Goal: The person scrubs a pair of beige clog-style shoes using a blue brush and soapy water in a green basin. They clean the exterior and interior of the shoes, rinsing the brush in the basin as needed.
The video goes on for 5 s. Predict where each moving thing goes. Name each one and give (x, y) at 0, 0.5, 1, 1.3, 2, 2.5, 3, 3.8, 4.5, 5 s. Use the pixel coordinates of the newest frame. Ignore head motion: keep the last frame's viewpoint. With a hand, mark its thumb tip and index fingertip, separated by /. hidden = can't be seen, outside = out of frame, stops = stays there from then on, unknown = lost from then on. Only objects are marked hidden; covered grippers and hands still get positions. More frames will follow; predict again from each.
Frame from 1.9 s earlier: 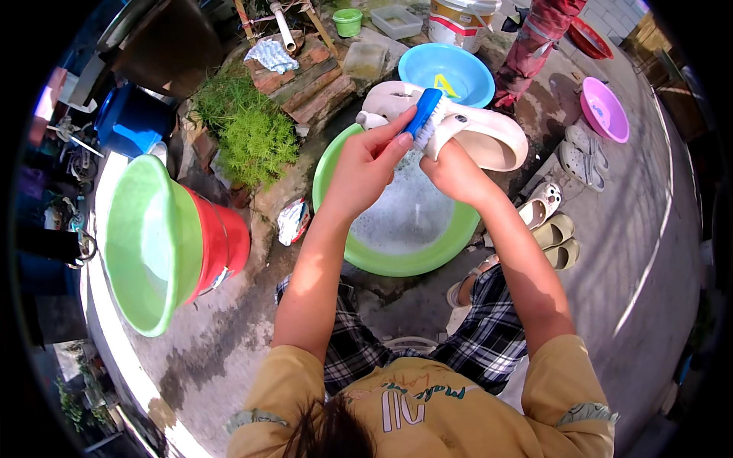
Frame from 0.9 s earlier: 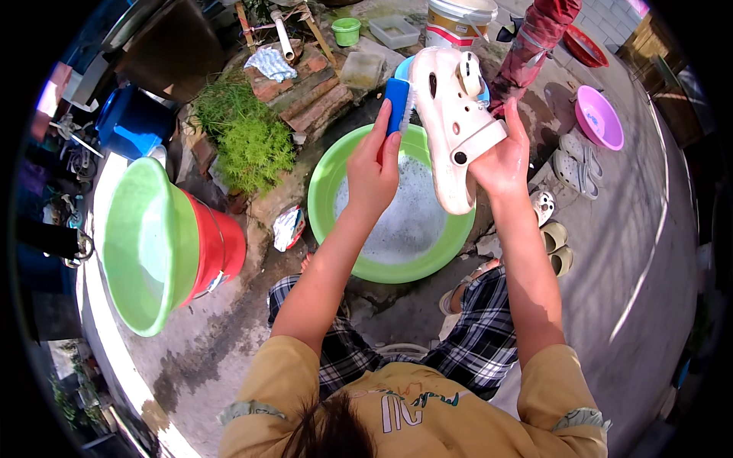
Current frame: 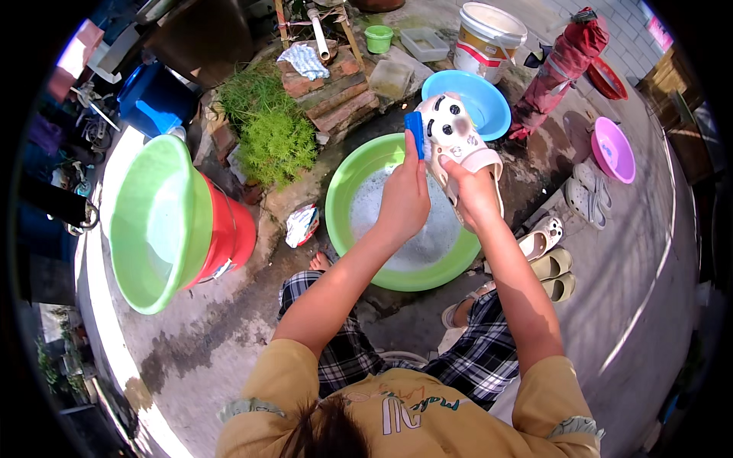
beige clog with panda charm: (458, 149) (464, 150) (466, 150) (466, 150) (469, 155) (468, 154) (458, 157) (468, 162) (468, 166) (475, 166)
blue scrub brush with red grip: (415, 137) (423, 137) (430, 139) (443, 157) (399, 125) (443, 150) (376, 154) (368, 133) (407, 132) (463, 161)
left hand: (425, 168)/(412, 134) (416, 158)/(407, 124) (432, 168)/(420, 133) (437, 184)/(430, 146) (401, 146)/(407, 126) (430, 170)/(433, 138) (372, 125)/(387, 143) (417, 158)/(394, 141) (412, 162)/(403, 135) (436, 177)/(435, 142)
right hand: (442, 159)/(452, 132) (449, 165)/(455, 138) (471, 146)/(467, 134) (472, 144)/(463, 135) (458, 183)/(455, 166) (453, 187)/(446, 181) (429, 193)/(436, 156) (439, 179)/(436, 153) (445, 167)/(433, 159) (435, 179)/(432, 158)

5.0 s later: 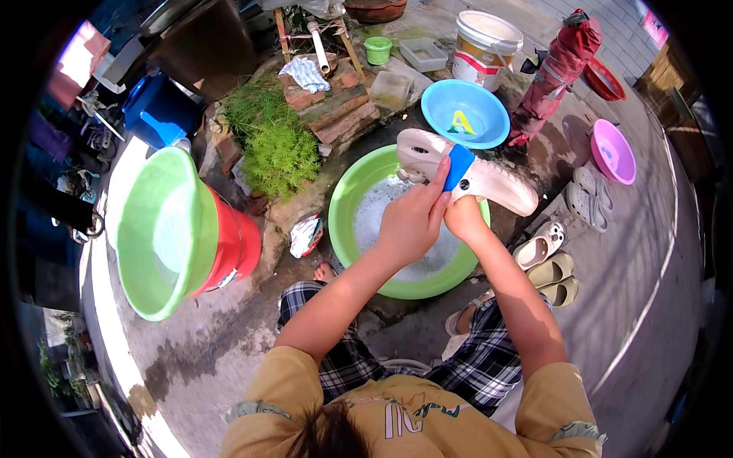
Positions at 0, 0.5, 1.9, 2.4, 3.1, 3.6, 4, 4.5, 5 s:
beige clog with panda charm: (470, 174) (460, 168) (461, 158) (476, 143) (430, 206) (450, 183) (454, 192) (463, 178) (444, 194)
blue scrub brush with red grip: (456, 169) (382, 137) (389, 144) (445, 162) (401, 143) (437, 173) (443, 178) (438, 170) (410, 140)
left hand: (430, 186)/(428, 151) (393, 157)/(385, 133) (402, 164)/(390, 140) (430, 183)/(427, 152) (411, 170)/(402, 143) (431, 197)/(428, 167) (433, 195)/(426, 164) (433, 191)/(426, 165) (417, 163)/(407, 137)
right hand: (431, 188)/(427, 167) (428, 189)/(424, 164) (434, 183)/(431, 168) (451, 173)/(457, 162) (430, 192)/(425, 167) (450, 180)/(447, 161) (450, 178)/(447, 157) (470, 156)/(468, 139) (448, 174)/(444, 156)

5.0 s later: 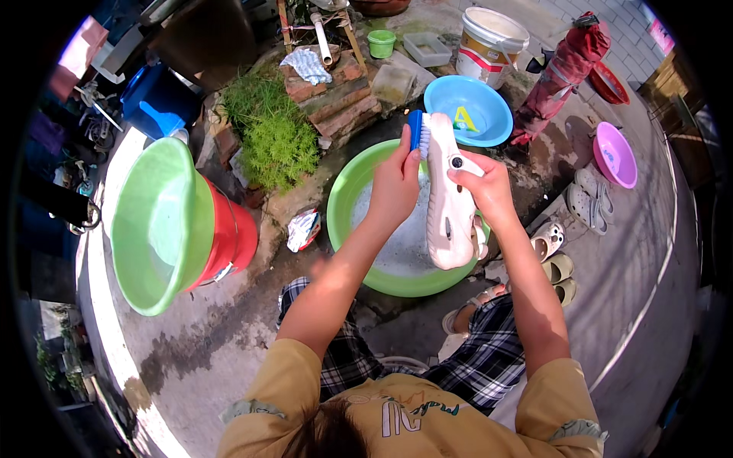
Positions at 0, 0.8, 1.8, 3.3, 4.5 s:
beige clog with panda charm: (450, 192) (456, 198) (416, 190) (443, 178) (451, 193)
blue scrub brush with red grip: (417, 136) (430, 157) (367, 113) (405, 122) (403, 147)
left hand: (423, 159)/(414, 132) (418, 168)/(410, 140) (381, 150)/(364, 109) (404, 148)/(398, 121) (400, 162)/(396, 145)
right hand: (454, 172)/(451, 153) (445, 201)/(436, 183) (455, 229)/(430, 184) (446, 211)/(455, 145) (455, 215)/(429, 167)

